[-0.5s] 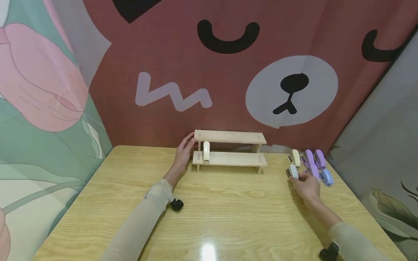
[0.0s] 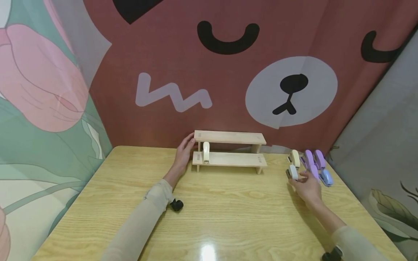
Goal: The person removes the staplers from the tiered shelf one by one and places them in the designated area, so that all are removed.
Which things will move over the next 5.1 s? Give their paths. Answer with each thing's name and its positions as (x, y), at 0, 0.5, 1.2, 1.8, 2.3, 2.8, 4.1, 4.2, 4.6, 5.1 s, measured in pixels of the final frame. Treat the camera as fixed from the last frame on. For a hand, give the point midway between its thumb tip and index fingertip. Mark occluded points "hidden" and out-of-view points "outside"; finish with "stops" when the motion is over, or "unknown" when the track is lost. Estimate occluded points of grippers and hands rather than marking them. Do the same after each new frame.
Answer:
right hand: (297, 178) (298, 176) (281, 173) (259, 169) (243, 163) (224, 160) (206, 159) stops

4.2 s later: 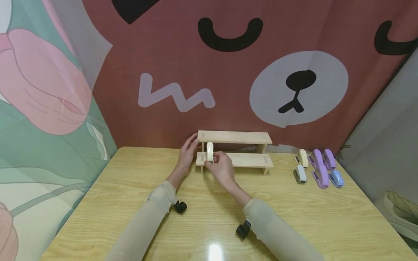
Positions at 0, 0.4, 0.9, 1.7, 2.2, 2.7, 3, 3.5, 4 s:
cream stapler: (210, 152) (209, 152) (210, 153) (216, 153) (225, 155) (240, 157) (252, 160) (269, 162) (281, 164)
right hand: (210, 160) (209, 160) (211, 160) (217, 162) (225, 164) (240, 167) (252, 168) (269, 170) (281, 172)

